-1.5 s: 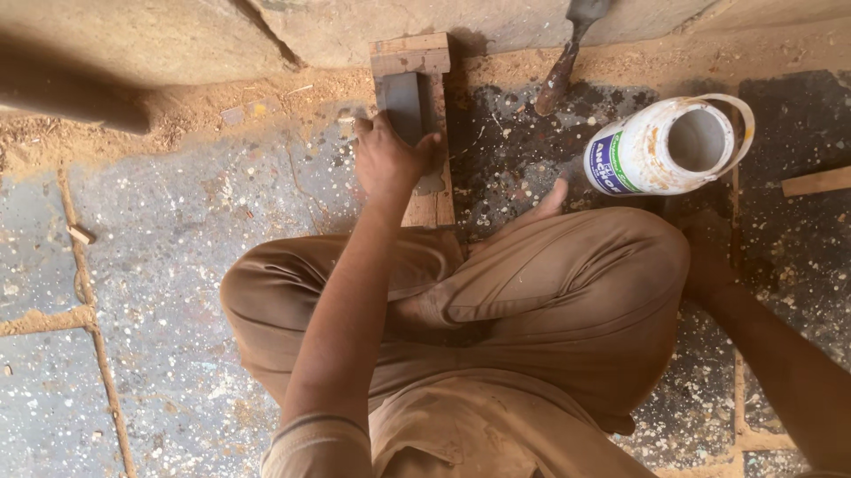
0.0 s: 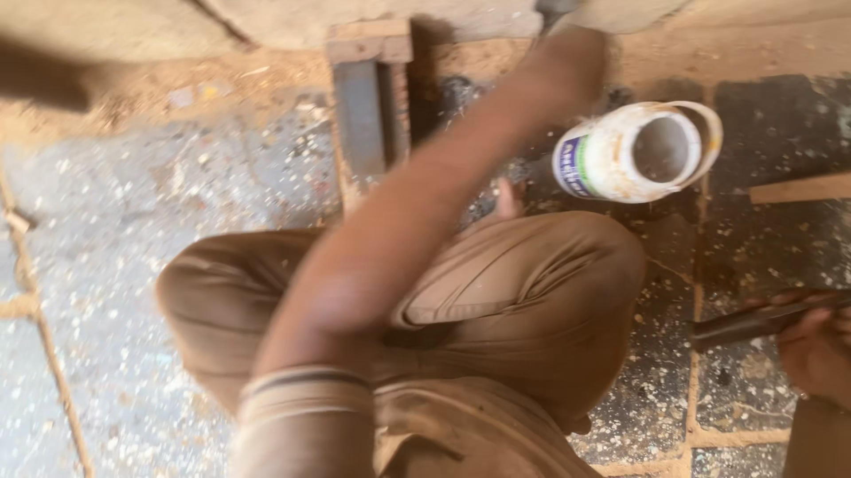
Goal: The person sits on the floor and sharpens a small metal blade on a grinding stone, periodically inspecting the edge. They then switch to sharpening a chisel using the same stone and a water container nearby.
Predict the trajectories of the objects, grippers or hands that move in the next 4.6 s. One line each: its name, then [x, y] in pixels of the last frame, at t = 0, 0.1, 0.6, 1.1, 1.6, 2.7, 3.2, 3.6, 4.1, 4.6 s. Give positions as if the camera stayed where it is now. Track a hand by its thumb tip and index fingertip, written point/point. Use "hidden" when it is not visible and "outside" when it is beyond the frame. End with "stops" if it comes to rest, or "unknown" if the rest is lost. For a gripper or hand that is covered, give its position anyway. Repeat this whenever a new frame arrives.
narrow steel chisel with dark handle: [765, 320] [790, 307] [484, 148] [448, 154] [459, 137] [451, 115] [464, 110] [453, 110] [458, 154] [468, 173]
left hand: [591, 83]/[585, 72] [484, 84]/[481, 67] [357, 152]/[359, 106] [375, 143]/[373, 152] [412, 198]/[405, 138] [424, 202]/[389, 103] [444, 199]/[399, 111] [436, 196]/[393, 104] [422, 218]/[385, 130] [433, 228]/[402, 152]
right hand: [805, 308]/[788, 307] [833, 284]/[811, 280] [480, 179]/[481, 131] [444, 175]/[436, 135] [453, 164]/[433, 116] [462, 128]/[421, 100] [457, 124]/[427, 99] [428, 124]/[414, 88] [441, 160]/[412, 127] [447, 171]/[425, 137]

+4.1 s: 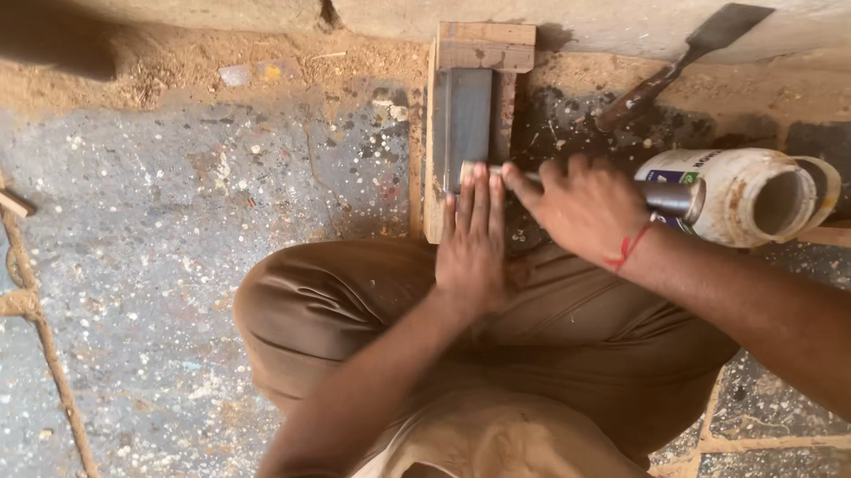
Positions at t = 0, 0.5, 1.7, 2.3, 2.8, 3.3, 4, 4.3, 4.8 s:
narrow steel chisel with dark handle: [574, 187] [572, 205] [582, 163] [571, 227] [602, 171] [604, 123] [510, 177] [472, 199] [557, 173]
left hand: [518, 247]/[495, 148] [520, 255]/[494, 169] [565, 195]/[561, 161] [569, 211]/[573, 183] [586, 191]/[576, 148] [577, 156]/[568, 125] [548, 196]/[548, 168] [502, 199]/[506, 173] [551, 179]/[550, 138]
right hand: [545, 187]/[515, 145] [545, 197]/[522, 155] [625, 208]/[626, 176] [606, 254]/[614, 224] [641, 193]/[635, 164] [654, 158]/[645, 131] [508, 184]/[506, 169] [526, 253]/[528, 213] [606, 206]/[594, 172]

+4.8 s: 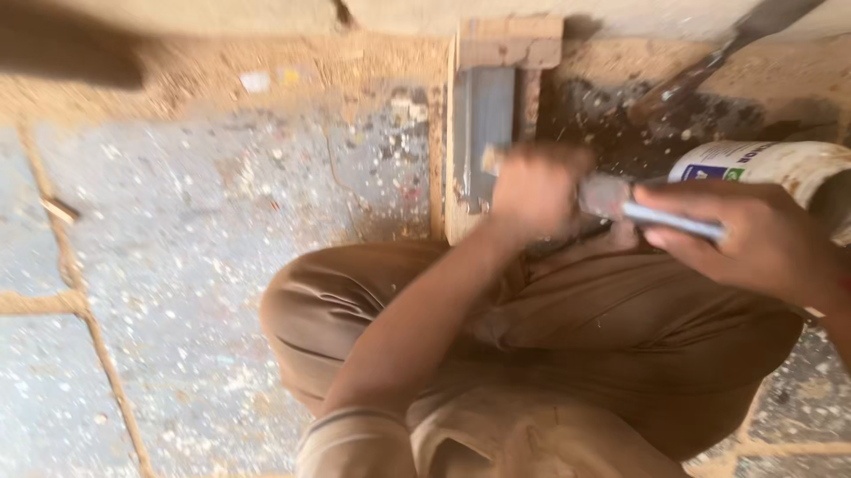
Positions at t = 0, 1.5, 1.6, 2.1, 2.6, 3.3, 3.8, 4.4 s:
narrow steel chisel with dark handle: [601, 197] [602, 179] [613, 156] [639, 109] [625, 142] [605, 163] [610, 156] [639, 153]
left hand: [594, 202]/[594, 158] [607, 188]/[591, 153] [599, 173]/[594, 137] [612, 125]/[614, 72] [600, 146]/[594, 103] [598, 182]/[589, 143] [601, 164]/[600, 134] [614, 162]/[609, 115]
right hand: [656, 237]/[644, 197] [641, 241]/[642, 191] [653, 224]/[655, 178] [705, 147]/[692, 109] [695, 173]/[669, 138] [645, 233]/[649, 186] [647, 233]/[657, 190] [704, 171]/[685, 138]

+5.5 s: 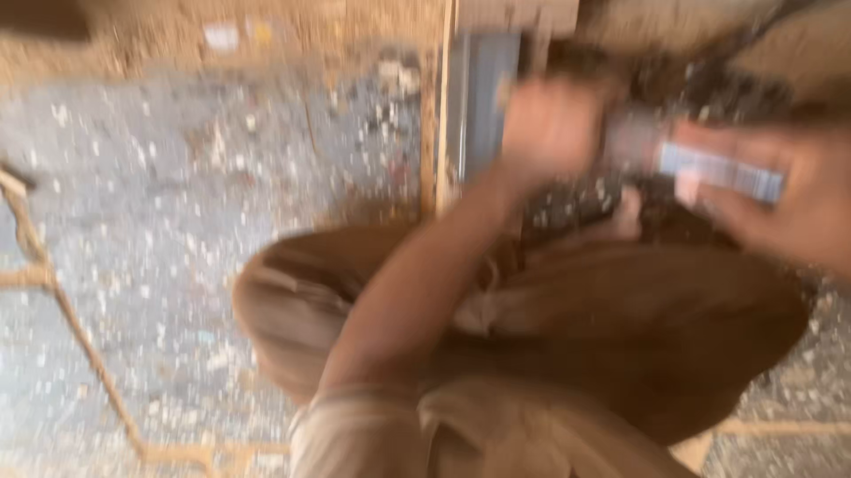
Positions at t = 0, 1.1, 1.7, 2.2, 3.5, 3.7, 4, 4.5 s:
narrow steel chisel with dark handle: [632, 141] [622, 132] [617, 188] [608, 217] [588, 249] [604, 151] [602, 207] [631, 108]
left hand: [615, 162]/[610, 119] [594, 147]/[598, 93] [602, 180]/[593, 143] [611, 176]/[601, 136] [585, 227]/[594, 184] [591, 163]/[585, 123] [602, 185]/[599, 134] [609, 145]/[593, 90]
right hand: [691, 213]/[677, 166] [696, 181]/[669, 139] [682, 221]/[658, 172] [654, 245]/[650, 194] [615, 295]/[622, 238] [638, 231]/[646, 176] [636, 251]/[638, 192] [692, 165]/[673, 118]

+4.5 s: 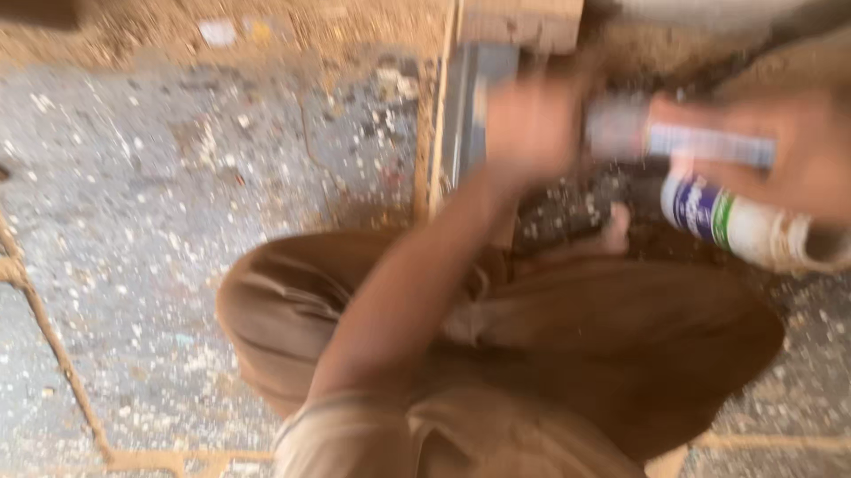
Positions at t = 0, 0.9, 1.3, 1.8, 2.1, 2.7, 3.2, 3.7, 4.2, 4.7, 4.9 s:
narrow steel chisel with dark handle: [617, 129] [568, 205] [565, 246] [575, 181] [573, 244] [624, 118] [639, 65] [596, 155] [623, 157] [654, 375] [663, 432]
left hand: [596, 163]/[581, 111] [561, 206]/[551, 159] [567, 222]/[555, 187] [572, 186]/[563, 158] [573, 216]/[560, 191] [596, 133]/[589, 74] [593, 117]/[596, 74] [583, 181]/[585, 134] [585, 156]/[610, 80] [529, 325]/[522, 301] [538, 415]/[528, 393]
right hand: [673, 183]/[656, 139] [597, 255]/[605, 207] [586, 281]/[595, 236] [608, 252]/[615, 197] [622, 293]/[618, 236] [673, 188]/[645, 159] [675, 157]/[654, 110] [633, 230]/[636, 181] [687, 230]/[697, 175] [681, 409]/[710, 368] [679, 440]/[713, 406]

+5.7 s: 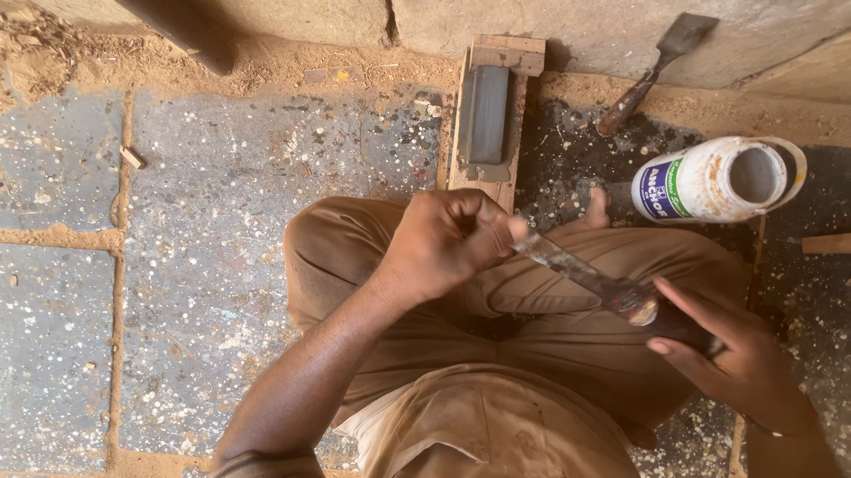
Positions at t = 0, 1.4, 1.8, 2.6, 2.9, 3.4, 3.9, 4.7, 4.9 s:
narrow steel chisel with dark handle: [620, 295] [560, 131] [548, 98] [545, 111] [551, 171] [552, 163] [552, 133] [585, 253] [589, 279]
left hand: [519, 224]/[503, 241] [506, 177]/[486, 111] [504, 151]/[478, 83] [505, 166]/[478, 94] [504, 211]/[479, 131] [520, 184]/[489, 112] [507, 184]/[488, 105] [506, 246]/[494, 240] [507, 253]/[495, 262]
right hand: [651, 346]/[654, 285] [552, 142]/[507, 126] [542, 124]/[493, 104] [537, 136]/[499, 113] [541, 165]/[500, 146] [537, 162]/[500, 141] [536, 149]/[509, 126] [580, 258]/[560, 246] [576, 285]/[563, 274]

